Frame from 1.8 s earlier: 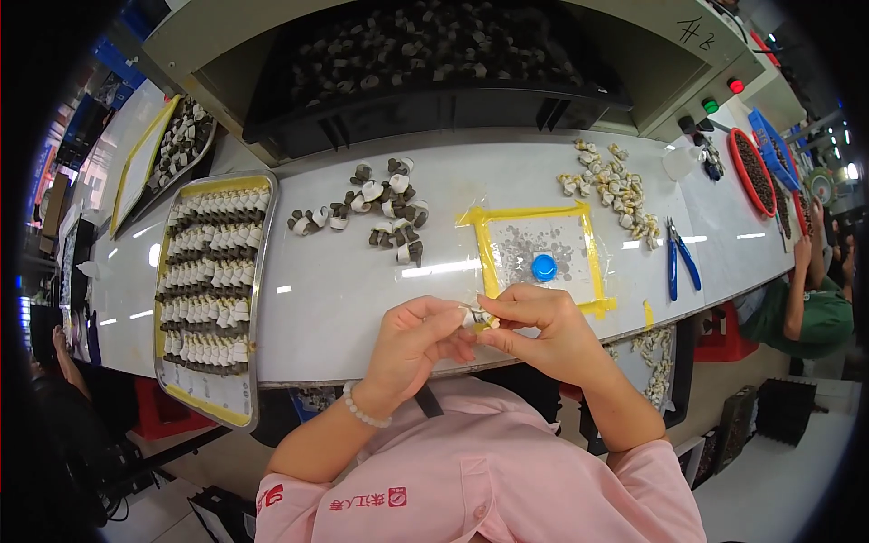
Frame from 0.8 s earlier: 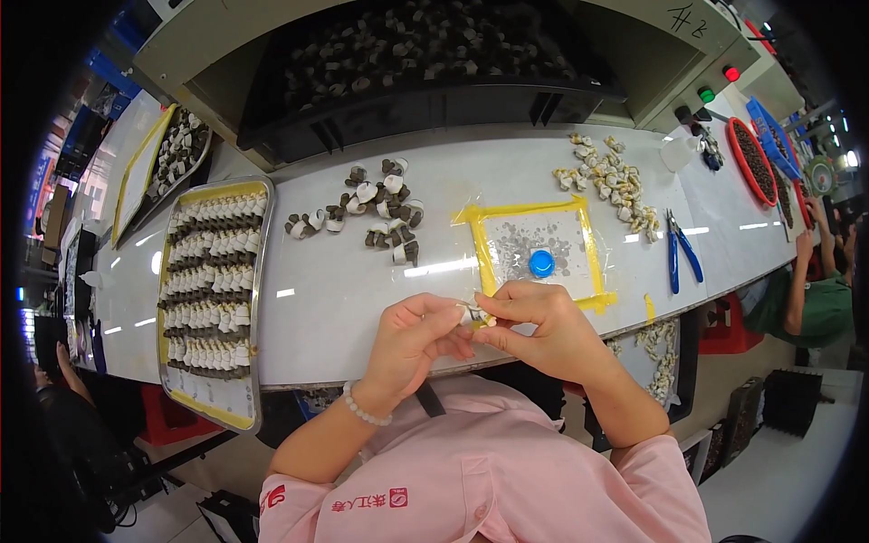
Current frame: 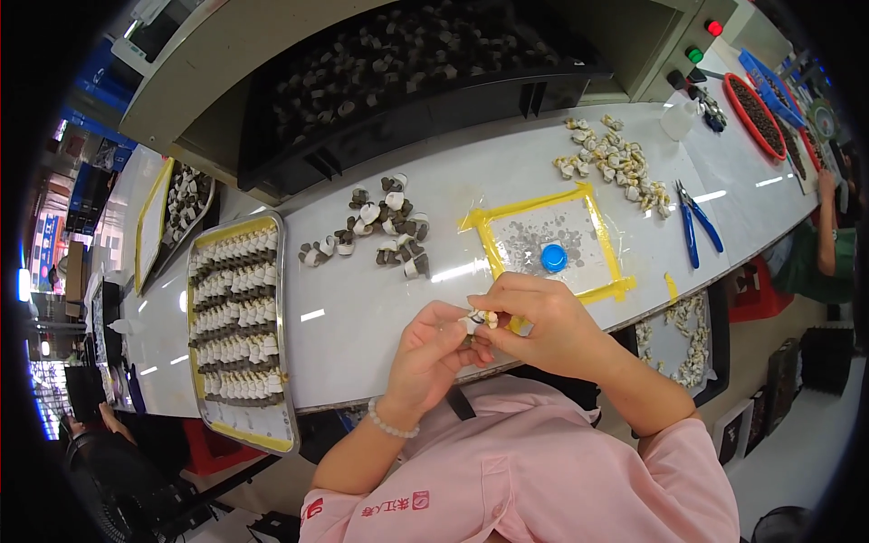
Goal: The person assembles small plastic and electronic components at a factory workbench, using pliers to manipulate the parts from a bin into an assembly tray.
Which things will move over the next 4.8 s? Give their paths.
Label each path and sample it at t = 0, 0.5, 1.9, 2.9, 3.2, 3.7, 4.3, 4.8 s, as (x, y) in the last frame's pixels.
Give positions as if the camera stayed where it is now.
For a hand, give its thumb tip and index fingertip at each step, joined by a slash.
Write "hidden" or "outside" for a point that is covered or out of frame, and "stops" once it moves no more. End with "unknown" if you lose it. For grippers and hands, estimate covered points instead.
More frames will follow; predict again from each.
white and brown figurine: (478, 322) (481, 326) (290, 373) (282, 419) stops
brown and white figurine legs: (415, 266) (415, 266) (415, 266) (415, 266) (389, 256) (442, 300) (475, 308) (484, 326)
white and gold figurine torso: hidden hidden hidden (601, 224) (592, 249) (566, 254) (561, 254) (530, 298)
left hand: (454, 326)/(464, 317) (464, 334)/(472, 298) (288, 398)/(272, 367) (360, 364)/(340, 348) (439, 275)/(422, 263) (447, 314)/(441, 283) (470, 325)/(469, 299) (478, 334)/(479, 311)
right hand: (487, 329)/(473, 302) (492, 336)/(479, 312) (590, 171)/(568, 162) (597, 234)/(588, 213) (596, 258)/(590, 240) (570, 263)/(560, 247) (568, 264)/(560, 251) (540, 309)/(526, 286)

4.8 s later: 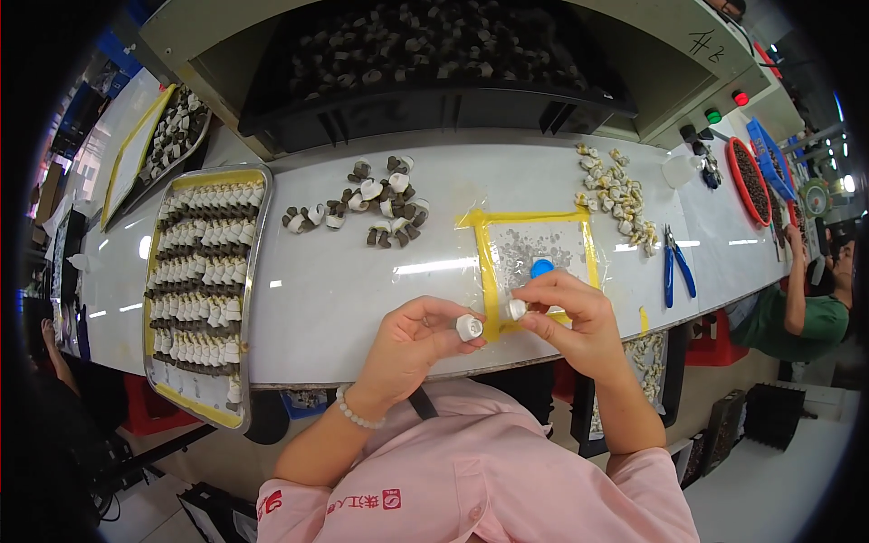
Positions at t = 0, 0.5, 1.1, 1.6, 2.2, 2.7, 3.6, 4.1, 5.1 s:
brown and white figurine legs: (467, 327) (476, 331) (474, 326) (470, 321) (468, 323) (469, 323) (290, 365) (221, 402) (215, 404)
white and gold figurine torso: (519, 308) (489, 328) (488, 324) (489, 325) (488, 324) (488, 325) (302, 352) (220, 390) (216, 390)
white and gold figurine torso: hidden hidden hidden hidden hidden hidden hidden (593, 226) (572, 242)
left hand: (459, 335)/(464, 311) (464, 340)/(471, 318) (465, 337)/(472, 315) (459, 325)/(472, 311) (457, 323)/(469, 315) (458, 323)/(471, 314) (291, 375)/(279, 350) (224, 410)/(217, 410) (408, 291)/(403, 265)
right hand: (526, 320)/(517, 295) (499, 341)/(490, 315) (496, 337)/(488, 312) (494, 342)/(488, 305) (489, 344)/(481, 307) (486, 345)/(481, 311) (602, 209)/(600, 191) (604, 230)/(601, 215) (576, 252)/(571, 232)

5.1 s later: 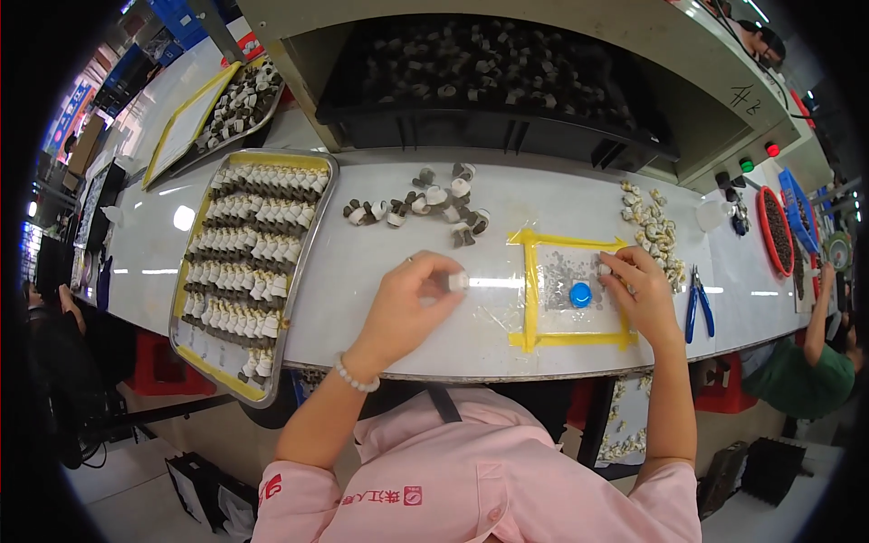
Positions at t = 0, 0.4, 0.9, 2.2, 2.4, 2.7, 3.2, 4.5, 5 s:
brown and white figurine legs: (452, 282) (480, 327) (474, 324) hidden hidden hidden hidden hidden hidden
brown and white figurine legs: (396, 213) (396, 213) (396, 213) hidden hidden (429, 291) (475, 320) (505, 342) (517, 337)
white and gold figurine torso: (607, 270) (610, 285) (602, 277) (609, 279) (608, 282) (608, 282) (607, 291) (584, 294) (565, 323)
left hand: (454, 296)/(453, 270) (481, 345)/(487, 313) (476, 339)/(475, 315) (405, 236)/(394, 212) (404, 242)/(393, 228) (426, 301)/(428, 286) (450, 310)/(477, 305) (485, 347)/(499, 328) (498, 345)/(505, 324)
right hand: (610, 280)/(607, 261) (612, 295)/(613, 277) (608, 292)/(608, 274) (611, 289)/(613, 271) (609, 291)/(611, 273) (610, 293)/(612, 274) (608, 301)/(610, 282) (588, 303)/(586, 287) (566, 336)/(563, 310)

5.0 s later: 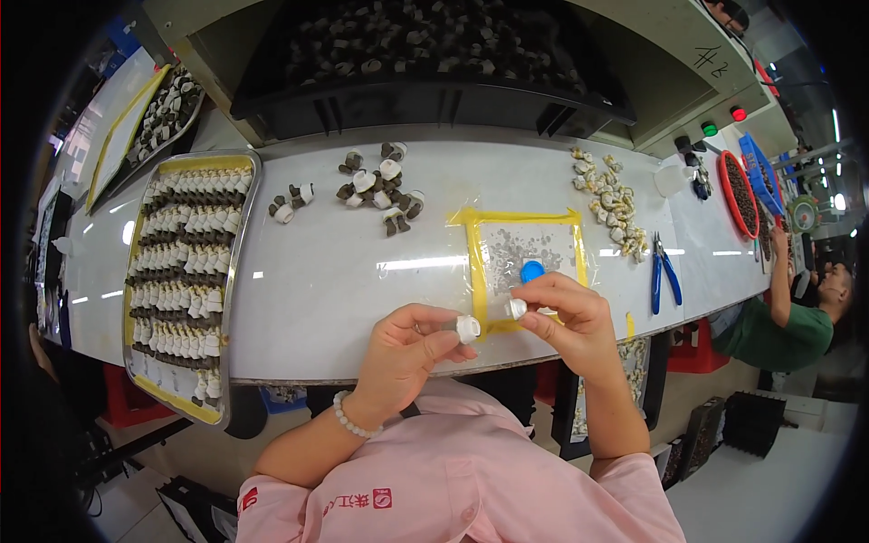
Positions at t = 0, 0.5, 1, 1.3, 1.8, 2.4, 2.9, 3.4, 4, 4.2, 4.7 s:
brown and white figurine legs: (466, 329) (469, 334) (467, 334) (461, 336) (299, 336) (188, 392) stops
white and gold figurine torso: (519, 308) (483, 331) (481, 332) (476, 334) (319, 319) (189, 377) stops
white and gold figurine torso: hidden hidden hidden hidden (621, 247) (619, 237) (598, 256) (578, 280) (545, 274) stops
left hand: (448, 338)/(453, 314) (453, 343)/(458, 320) (453, 344)/(458, 322) (445, 343)/(448, 325) (299, 355)/(279, 329) (196, 397)/(182, 388) (193, 396)/(185, 384) (359, 218)/(353, 190) (420, 322)/(438, 305) stops
right hand: (521, 322)/(515, 295) (490, 346)/(480, 317) (486, 349)/(476, 321) (483, 349)/(475, 324) (610, 251)/(612, 233) (616, 240)/(617, 227) (602, 264)/(604, 248) (580, 291)/(583, 273) (549, 281)/(544, 265) (550, 283)/(543, 271) (547, 283)/(542, 272)

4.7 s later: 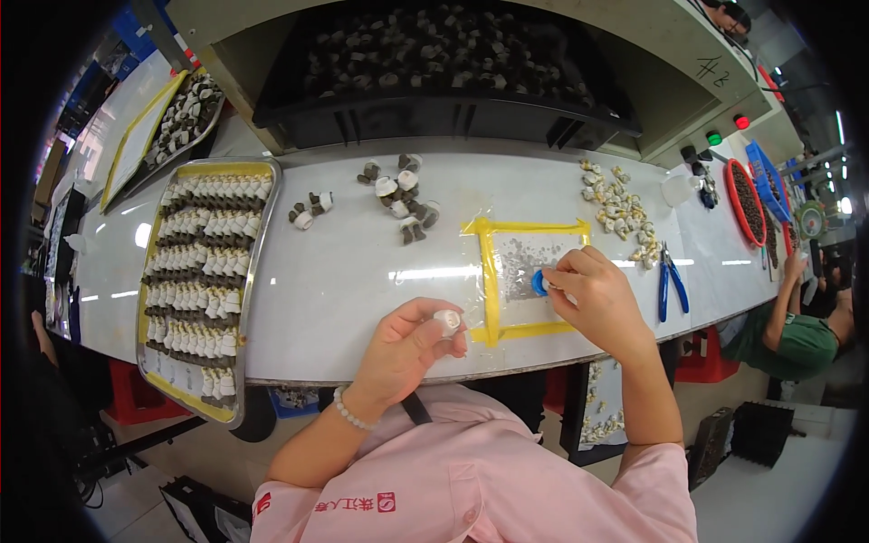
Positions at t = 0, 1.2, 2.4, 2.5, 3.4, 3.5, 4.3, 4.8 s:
brown and white figurine legs: (447, 323) (473, 333) (320, 329) (229, 340) (201, 384) stops
white and gold figurine torso: (550, 282) (487, 329) (341, 312) (245, 319) (202, 369) stops
brown and white figurine legs: (320, 202) (320, 202) (320, 202) (320, 202) (320, 202) (320, 202) (365, 299) (423, 340)
white and gold figurine torso: hidden hidden hidden hidden (622, 255) (617, 257) (553, 282) (552, 284)
left hand: (437, 324)/(453, 310) (462, 340)/(468, 318) (311, 348)/(298, 323) (233, 356)/(215, 339) (238, 342)/(225, 329) (292, 284)/(276, 260) (372, 314)/(365, 290) (426, 363)/(425, 326)
right hand: (557, 291)/(552, 280) (494, 346)/(483, 318) (641, 249)/(646, 248) (637, 249)/(642, 244) (619, 263)/(623, 245) (617, 267)/(619, 248) (558, 291)/(552, 276) (560, 291)/(554, 280)

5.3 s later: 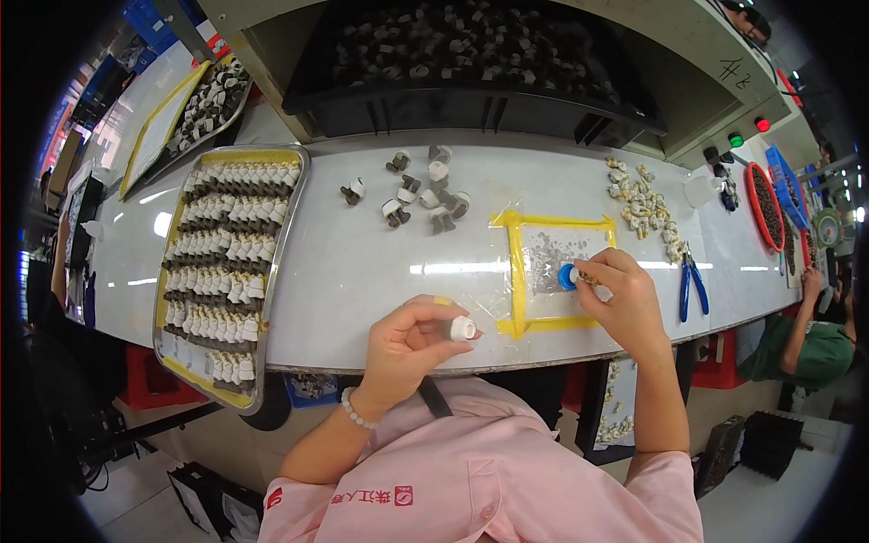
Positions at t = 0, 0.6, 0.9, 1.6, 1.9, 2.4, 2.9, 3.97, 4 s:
brown and white figurine legs: (460, 329) (469, 341) (472, 344) (476, 328) (473, 324) (479, 330) (249, 334) hidden hidden
white and gold figurine torso: (581, 276) (505, 339) (490, 340) (492, 324) (493, 322) (504, 326) (263, 322) hidden hidden
left hand: (464, 351)/(459, 315) (469, 361)/(462, 330) (472, 362)/(465, 334) (475, 344)/(474, 321) (466, 330)/(472, 323) (470, 341)/(468, 323) (264, 345)/(237, 333) (228, 349)/(213, 339) (249, 334)/(233, 321)
right hand: (585, 287)/(581, 270) (506, 357)/(491, 326) (496, 358)/(481, 331) (499, 342)/(485, 311) (496, 352)/(482, 305) (500, 354)/(489, 305) (667, 260)/(672, 249) (628, 273)/(631, 254) (628, 274)/(629, 255)

